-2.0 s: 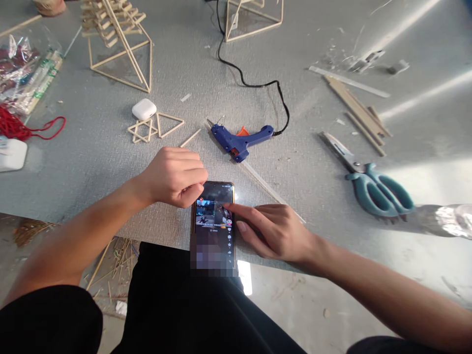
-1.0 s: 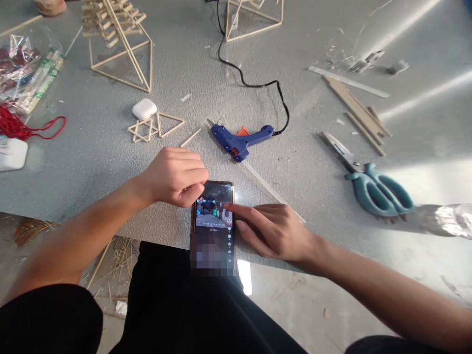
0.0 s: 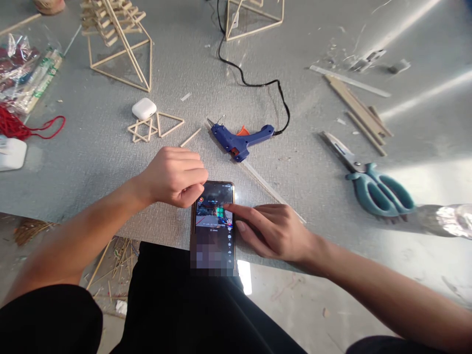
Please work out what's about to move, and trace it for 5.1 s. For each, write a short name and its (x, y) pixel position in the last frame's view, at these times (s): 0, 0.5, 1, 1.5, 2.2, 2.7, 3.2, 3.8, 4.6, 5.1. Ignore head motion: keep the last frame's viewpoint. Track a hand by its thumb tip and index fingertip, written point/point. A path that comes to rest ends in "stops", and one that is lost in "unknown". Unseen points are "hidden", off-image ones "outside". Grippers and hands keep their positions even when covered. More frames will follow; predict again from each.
left hand: (197, 179)/(190, 190) (197, 178)/(190, 189) (197, 179)/(190, 189) (197, 179)/(191, 189) (220, 201)/(235, 160) (221, 190)/(231, 152) (215, 175)/(227, 151) (213, 174)/(227, 154) (220, 199)/(233, 159) (221, 203)/(234, 161)
right hand: (240, 224)/(227, 208) (240, 224)/(228, 208) (243, 229)/(228, 215) (249, 254)/(229, 241) (248, 232)/(227, 214) (247, 259)/(223, 241) (239, 266)/(215, 240) (239, 270)/(215, 243) (242, 252)/(221, 232) (242, 247)/(221, 227)

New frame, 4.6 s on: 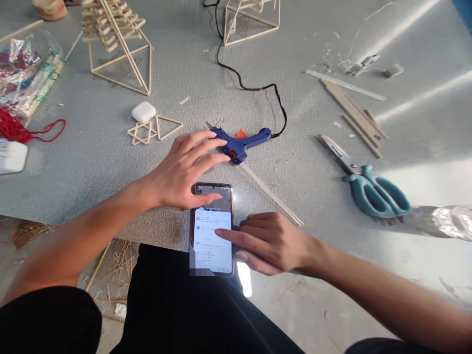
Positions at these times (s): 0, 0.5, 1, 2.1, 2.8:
left hand: (219, 200)/(231, 161) (219, 205)/(232, 163) (220, 205)/(232, 162) (199, 171)/(196, 185) (218, 200)/(232, 169)
right hand: (240, 253)/(219, 233) (240, 249)/(220, 228) (239, 248)/(219, 228) (249, 253)/(228, 241) (249, 257)/(224, 238)

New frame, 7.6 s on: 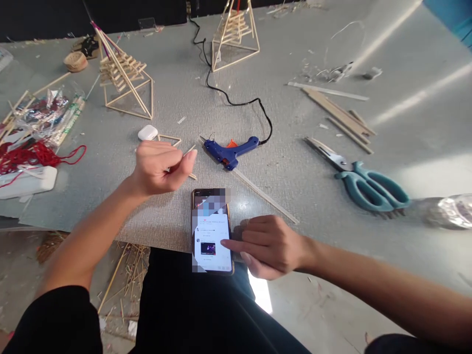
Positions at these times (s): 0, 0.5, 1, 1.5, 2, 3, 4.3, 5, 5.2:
left hand: (190, 155)/(164, 176) (200, 175)/(179, 187) (199, 176)/(179, 187) (200, 177)/(179, 188) (201, 184)/(178, 191) (201, 178)/(203, 176) stops
right hand: (245, 254)/(222, 244) (234, 256)/(210, 238) (235, 257)/(212, 238) (246, 253)/(223, 242) (239, 254)/(220, 240) (242, 269)/(220, 255) (243, 266)/(221, 253) (243, 233)/(224, 219) (246, 243)/(227, 235)

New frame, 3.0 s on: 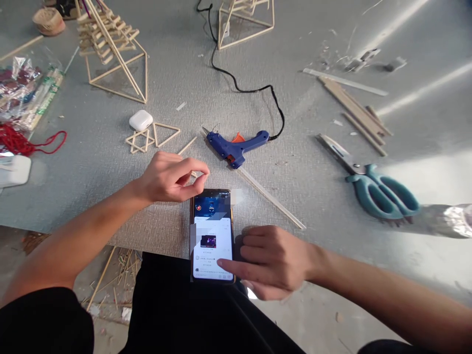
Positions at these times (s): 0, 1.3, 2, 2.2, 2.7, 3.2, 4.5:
right hand: (246, 284)/(221, 265) (248, 280)/(223, 263) (248, 243)/(227, 226) (252, 255)/(230, 243) (253, 265)/(231, 254) (256, 288)/(228, 267) (233, 291)/(205, 250)

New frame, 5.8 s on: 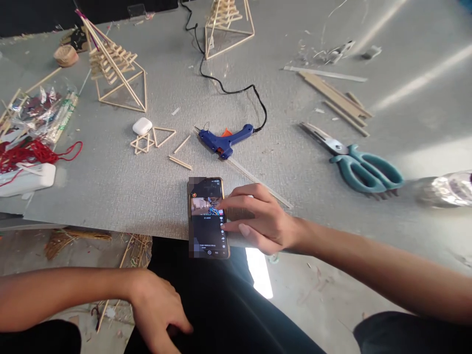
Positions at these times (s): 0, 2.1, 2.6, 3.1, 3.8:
left hand: outside/(182, 349) (244, 338)/(219, 317) (238, 347)/(221, 333) (242, 353)/(227, 332) unknown
right hand: (241, 225)/(225, 229) (229, 238)/(208, 227) (244, 204)/(219, 204) (231, 227)/(214, 223) (244, 217)/(221, 216)

